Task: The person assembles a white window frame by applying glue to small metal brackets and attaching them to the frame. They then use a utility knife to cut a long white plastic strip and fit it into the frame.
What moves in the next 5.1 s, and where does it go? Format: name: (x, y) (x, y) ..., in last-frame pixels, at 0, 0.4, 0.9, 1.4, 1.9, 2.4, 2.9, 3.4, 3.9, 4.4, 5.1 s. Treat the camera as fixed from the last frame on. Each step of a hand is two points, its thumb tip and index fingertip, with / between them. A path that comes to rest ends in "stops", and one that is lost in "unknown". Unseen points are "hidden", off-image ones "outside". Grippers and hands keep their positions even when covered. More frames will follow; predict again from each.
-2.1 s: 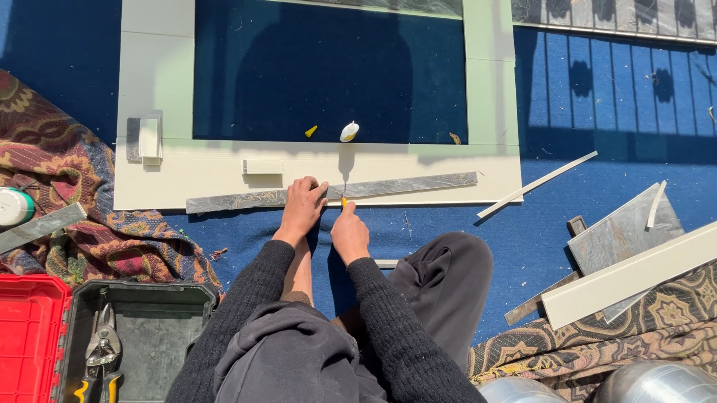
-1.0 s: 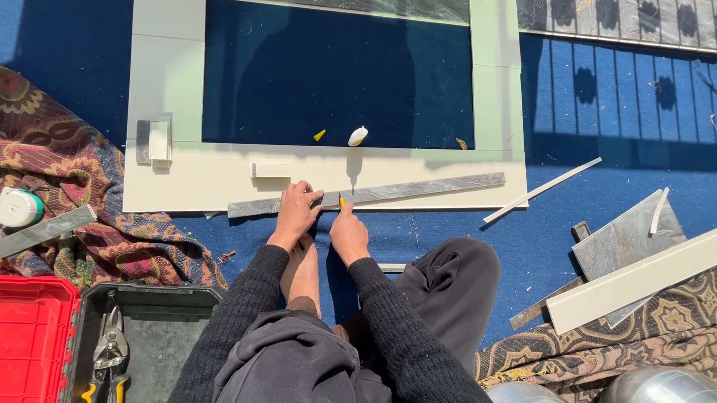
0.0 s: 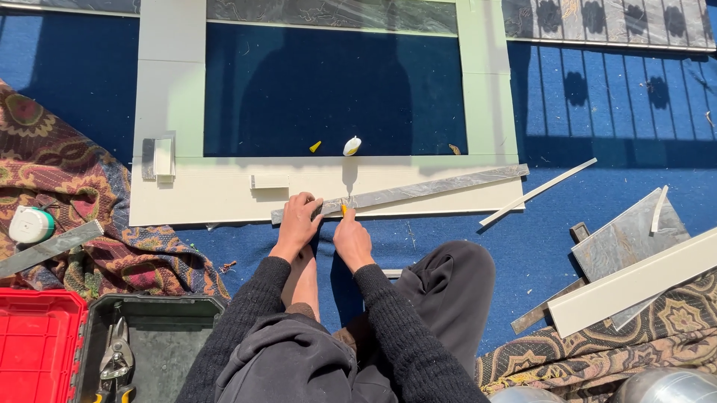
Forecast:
long gray marbled strip: (400, 194) (399, 193) (418, 183) (419, 186) (414, 194) (414, 201) (442, 210) (453, 207) (462, 206) (432, 212) (423, 216)
yellow utility knife: (345, 209) (338, 218) (343, 208) (326, 200) (353, 261) stops
left hand: (321, 218)/(320, 204) (321, 217)/(322, 205) (326, 214)/(322, 194) (317, 215)/(317, 201) (303, 225)/(306, 216) (315, 207)/(305, 234) (312, 205)/(305, 219) (314, 196)/(302, 211) (315, 196)/(305, 201) (344, 208)/(327, 229) (320, 194)/(305, 206)
right hand: (343, 223)/(346, 222) (343, 232)/(347, 228) (348, 227)/(352, 226) (334, 221)/(336, 220) (368, 213)/(369, 202) (366, 191)/(379, 214) (368, 196)/(374, 219) (369, 201)/(375, 220) (375, 206)/(382, 223) (352, 203)/(360, 224) (326, 223)/(338, 231)

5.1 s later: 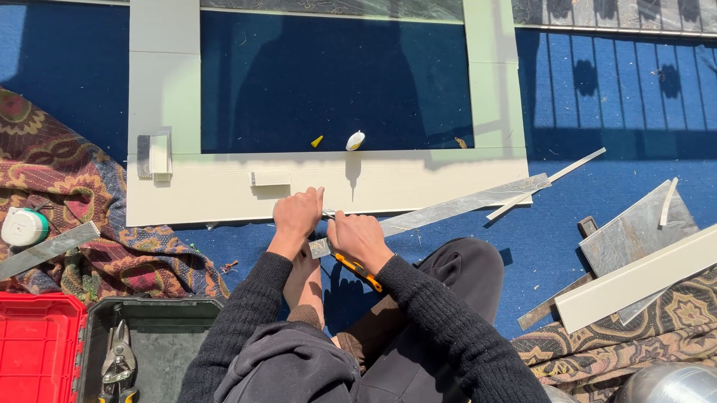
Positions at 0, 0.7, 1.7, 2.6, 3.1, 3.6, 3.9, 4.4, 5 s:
long gray marbled strip: (431, 214) (418, 212) (438, 215) (411, 218) (400, 214) (384, 214) (381, 215) (420, 219) (403, 223)
left hand: (324, 192)/(309, 204) (312, 197)/(301, 208) (365, 232)/(353, 235) (316, 237)/(293, 237) (301, 214)/(288, 232) (334, 206)/(321, 220) (333, 206)/(318, 228) (347, 211)/(330, 233) (346, 210)/(335, 221)
right hand: (331, 222)/(344, 230) (341, 248)/(338, 218) (365, 198)/(375, 211) (435, 187)/(445, 201) (404, 193)/(424, 214) (384, 195)/(402, 215) (381, 195)/(397, 216) (361, 205)/(378, 225) (345, 207)/(363, 226)

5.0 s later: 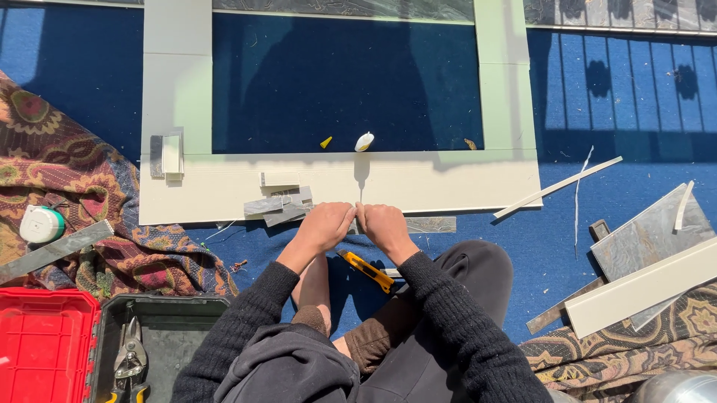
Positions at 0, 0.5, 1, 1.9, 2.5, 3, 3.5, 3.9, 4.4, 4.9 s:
long gray marbled strip: (412, 224) (385, 223) (376, 223) (345, 235) (342, 236) hidden hidden hidden hidden hidden
white window frame: (341, 181) (341, 181) (341, 181) (341, 181) (341, 181) (341, 181) (345, 182) (335, 184) (307, 191) (307, 188)
short gray marbled piece: hidden hidden (327, 218) (277, 228) stops
short gray marbled piece: hidden hidden hidden hidden hidden hidden (291, 220) (300, 221) (321, 228) (356, 235)
short white-backed gray piece: hidden hidden hidden hidden hidden (361, 210) (526, 167) (536, 169) (517, 180) (386, 216)
left hand: (355, 211)/(344, 221) (338, 219)/(331, 233) (329, 199)/(324, 225) (337, 222)/(322, 235) (339, 227)/(327, 244) (337, 220)/(320, 234) (295, 214)/(272, 229) (317, 233)/(291, 232) (316, 240)/(314, 233) (361, 242)/(361, 236)
right hand: (354, 207)/(371, 226) (365, 209)/(379, 228) (363, 203)/(375, 226) (348, 220)/(367, 239) (349, 230)/(361, 243) (351, 216)/(343, 211) (519, 171)/(517, 171) (532, 174)/(535, 170) (514, 190)/(514, 186) (365, 222)/(369, 198)

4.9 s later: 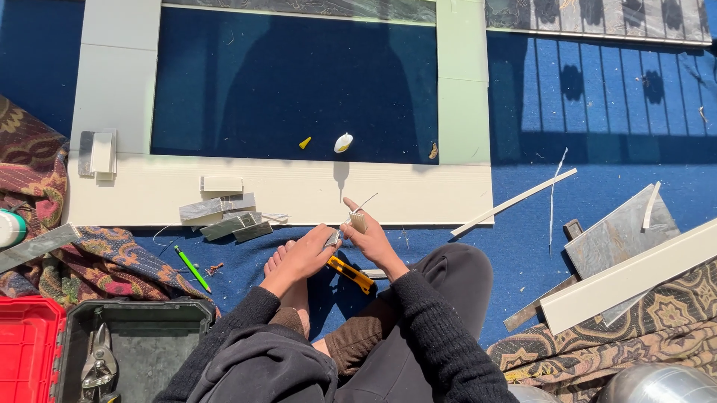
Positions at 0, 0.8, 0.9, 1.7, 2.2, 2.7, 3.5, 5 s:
small glue bottle: (343, 143) (343, 143) (343, 143) (388, 199) (382, 197) (406, 197) (417, 186) (465, 182)
short gray marbled piece: (333, 238) (309, 234) (304, 233) (318, 236) (314, 234) (313, 234) (325, 235) (340, 215)
short white-backed gray piece: (357, 221) (317, 219) (324, 228) (335, 230) (344, 231) (344, 231) (344, 231) (377, 187)
left hand: (338, 245)/(338, 239) (328, 225)/(323, 229) (324, 228)/(321, 224) (328, 245)/(323, 226) (323, 242)/(318, 222) (321, 245)/(318, 224) (328, 243)/(329, 227) (343, 213)/(348, 199)
right hand: (341, 225)/(345, 201) (336, 237)/(314, 209) (337, 229)/(313, 201) (388, 210)/(387, 192) (387, 201)/(384, 189) (412, 202)/(408, 191) (416, 192)/(419, 181) (386, 222)/(373, 191)

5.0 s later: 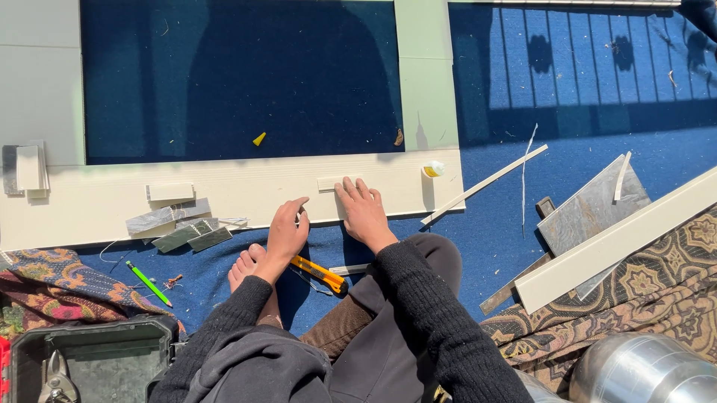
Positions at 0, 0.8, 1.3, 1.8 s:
small glue bottle: (432, 170) (432, 170) (432, 170) (398, 168)
short gray marbled piece: (300, 215) (281, 238) stops
left hand: (303, 213)/(308, 197) (283, 247)/(277, 225) stops
right hand: (351, 217)/(336, 186) (341, 186)/(335, 180) (422, 195)/(423, 203) (393, 171)/(395, 160)

